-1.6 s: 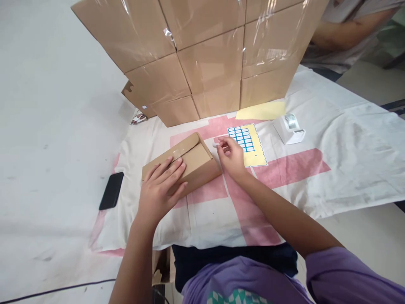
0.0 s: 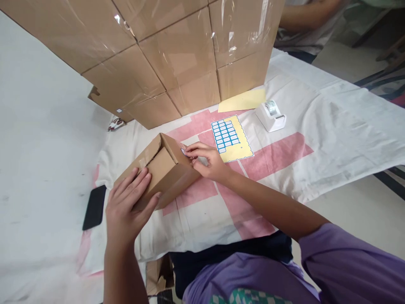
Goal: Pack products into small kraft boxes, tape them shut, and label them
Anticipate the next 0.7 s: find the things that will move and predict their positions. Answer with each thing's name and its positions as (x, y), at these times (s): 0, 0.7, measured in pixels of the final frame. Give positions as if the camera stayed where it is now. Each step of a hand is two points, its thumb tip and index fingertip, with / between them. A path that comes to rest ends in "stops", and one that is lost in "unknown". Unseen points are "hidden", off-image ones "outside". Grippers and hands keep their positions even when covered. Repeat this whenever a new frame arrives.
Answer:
left hand: (156, 193)/(152, 173) (148, 198)/(140, 180)
right hand: (192, 160)/(183, 159) (185, 163)/(171, 153)

